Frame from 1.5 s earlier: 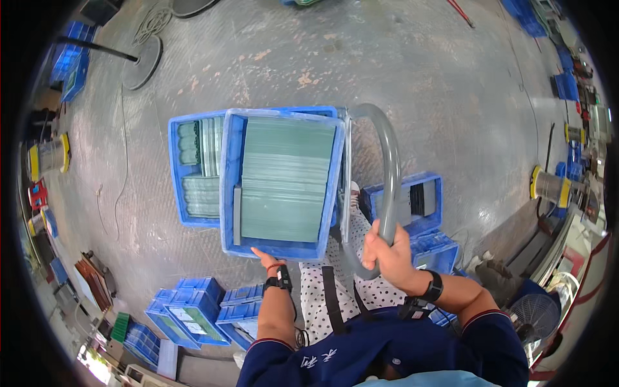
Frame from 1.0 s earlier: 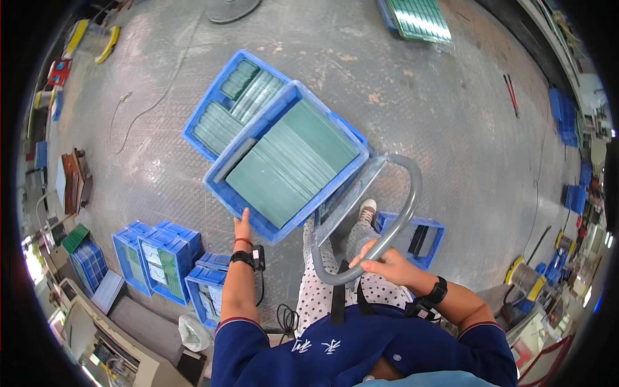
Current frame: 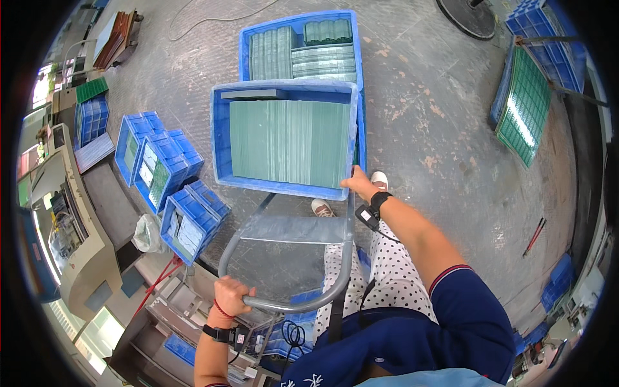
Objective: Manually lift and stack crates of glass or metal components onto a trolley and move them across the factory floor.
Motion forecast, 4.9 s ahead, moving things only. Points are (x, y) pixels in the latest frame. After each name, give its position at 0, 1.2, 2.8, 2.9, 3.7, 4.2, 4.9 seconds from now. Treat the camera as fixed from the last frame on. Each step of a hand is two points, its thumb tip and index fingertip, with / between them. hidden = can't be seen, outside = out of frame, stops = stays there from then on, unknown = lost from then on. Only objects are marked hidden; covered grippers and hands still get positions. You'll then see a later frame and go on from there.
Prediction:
blue crate of large green boards: (285, 140) (313, 140) (300, 140) (297, 141) (286, 139) (295, 141) (300, 141)
blue crate of small green board stacks: (301, 50) (285, 55) (305, 50) stops
blue crate of dark green boards: (362, 135) hidden (245, 127) (245, 127) (245, 127) (245, 127) hidden
left hand: (252, 291)/(242, 297) (231, 294)/(227, 268) (243, 144)/(240, 140) (240, 141)/(238, 139) (222, 143)/(215, 146) (224, 146)/(209, 157) (226, 156)/(223, 158)
right hand: (339, 184)/(347, 170) (369, 181)/(368, 172) (374, 198)/(375, 196) (367, 202)/(369, 200) (338, 194)/(350, 186) (344, 192)/(352, 181) (361, 184)/(369, 172)

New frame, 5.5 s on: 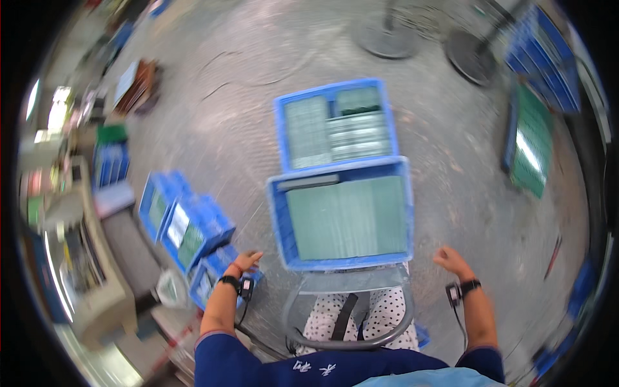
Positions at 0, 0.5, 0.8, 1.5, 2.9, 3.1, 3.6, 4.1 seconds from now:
platform trolley with grey metal handle: (352, 282) (351, 277) (326, 277) (344, 292) (442, 300) (449, 294) (468, 303) (481, 297)
blue crate of large green boards: (342, 215) (315, 248) (312, 249) (323, 271) (397, 269) (405, 265) (424, 273) (440, 264)
blue crate of small green board stacks: (335, 126) (306, 142) (308, 146) (312, 170) (339, 209) (343, 209) (365, 226) (373, 217)
left hand: (262, 252)/(259, 254) (273, 289)/(273, 290) (270, 309)/(273, 310) (263, 336)/(266, 336) (219, 295)/(220, 292) (219, 297)/(220, 294) (231, 289)/(232, 286) (242, 299)/(242, 296)
right hand: (434, 260)/(439, 255) (373, 339)/(375, 324) (316, 324)/(318, 312) (358, 338)/(364, 338) (445, 344)/(447, 341) (458, 340)/(460, 337) (472, 345)/(473, 342) (485, 343)/(487, 339)

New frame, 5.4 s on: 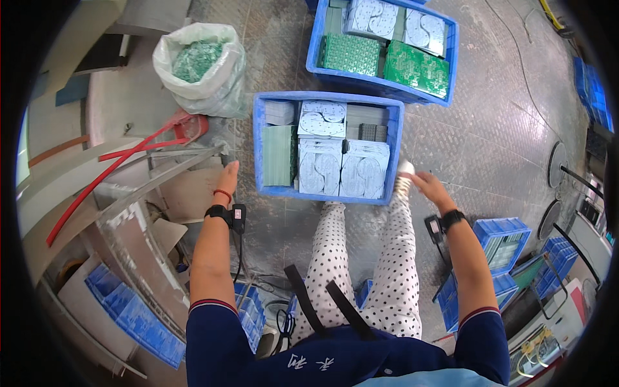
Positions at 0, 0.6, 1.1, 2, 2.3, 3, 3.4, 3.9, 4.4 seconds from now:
blue crate of white patterned boards: (327, 148) (330, 154) (340, 192) (384, 221) (404, 242) (427, 285) (430, 303) (476, 284) (388, 292)
left hand: (237, 161)/(235, 163) (259, 136)/(259, 145) (272, 189)/(275, 199) (254, 224)/(263, 216) (267, 192)/(281, 190) (384, 127)/(340, 140) (451, 133)/(398, 135) (377, 218)/(367, 218) (242, 260)/(256, 256)
right hand: (413, 176)/(415, 177) (394, 154)/(396, 155) (403, 185)/(404, 191) (463, 224)/(458, 225) (450, 254)/(438, 256) (436, 332)/(429, 320) (418, 344)/(410, 333) (507, 303)/(495, 303) (457, 296)/(453, 297)

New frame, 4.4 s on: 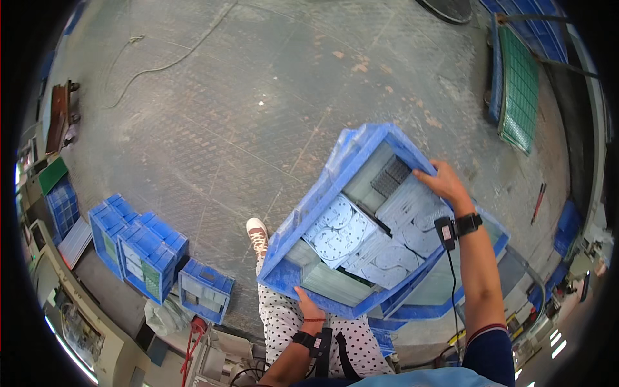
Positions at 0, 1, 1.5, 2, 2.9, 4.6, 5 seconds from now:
blue crate of white patterned boards: (360, 224) (391, 202) (393, 203) (419, 219) stops
blue crate of grey and black panels: (410, 301) (410, 301) (410, 301) (410, 301) (410, 301) (414, 283) (406, 273)
left hand: (294, 286)/(307, 278) (342, 275)/(351, 270) (342, 265)/(350, 275) (293, 248)/(290, 258) (430, 317)/(423, 322) (406, 269)/(398, 268) (402, 254)/(388, 252)
right hand: (417, 172)/(426, 173) (428, 123)/(435, 123) (461, 188)/(454, 182) (381, 351)/(374, 350) (376, 359)/(369, 357) (413, 300)/(408, 298) (425, 294)/(417, 296)

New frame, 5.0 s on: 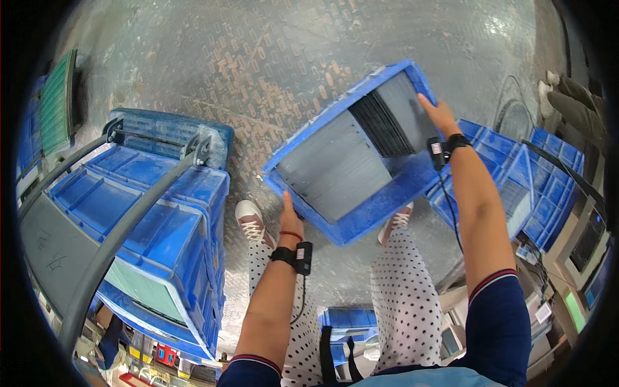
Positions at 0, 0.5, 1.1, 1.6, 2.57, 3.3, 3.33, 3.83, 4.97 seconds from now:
platform trolley with grey metal handle: (58, 256) (58, 256) (58, 256) (58, 256) (58, 256) (58, 256) (58, 256) (58, 256) (36, 242)
blue crate of grey and black panels: (353, 153) (345, 182) (367, 226) (408, 321) (154, 331) (161, 264) (161, 260) (91, 341) (110, 361)
left hand: (288, 191)/(298, 193) (292, 236)/(302, 234) (307, 271)/(314, 268) (278, 377)/(271, 346) (161, 359)/(170, 352) (156, 329)/(166, 326) (156, 328)/(167, 326) unknown
right hand: (428, 98)/(439, 105) (389, 119)/(407, 120) (433, 167)/(456, 156) (575, 273)/(575, 239) (92, 335)/(86, 278) (90, 336)/(63, 285) (97, 352)/(71, 303) unknown

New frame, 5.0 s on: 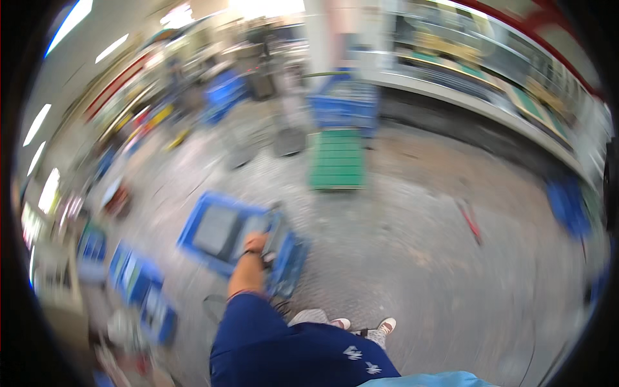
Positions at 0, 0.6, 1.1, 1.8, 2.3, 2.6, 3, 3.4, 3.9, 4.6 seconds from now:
platform trolley with grey metal handle: (279, 242) (283, 245) (287, 249) (290, 275) (299, 285) (348, 287) (403, 300) (443, 308) (479, 317) (521, 325)
blue crate of grey and black panels: (224, 232) (229, 239) (229, 244) (237, 260) (259, 251) hidden hidden hidden hidden (518, 315)
left hand: (274, 241)/(272, 236) (267, 242)/(262, 245) (274, 244)/(269, 247) (277, 274)/(272, 275) (283, 274)/(278, 269) (346, 251)/(342, 246) (414, 260)/(409, 256) (460, 269)/(455, 266) (490, 306)/(484, 304) (527, 325)/(523, 326)
right hand: outside (498, 249)/(496, 238) (477, 279)/(476, 275) (486, 308)/(484, 307) (469, 374)/(465, 378) outside (510, 369)/(505, 373) outside unknown

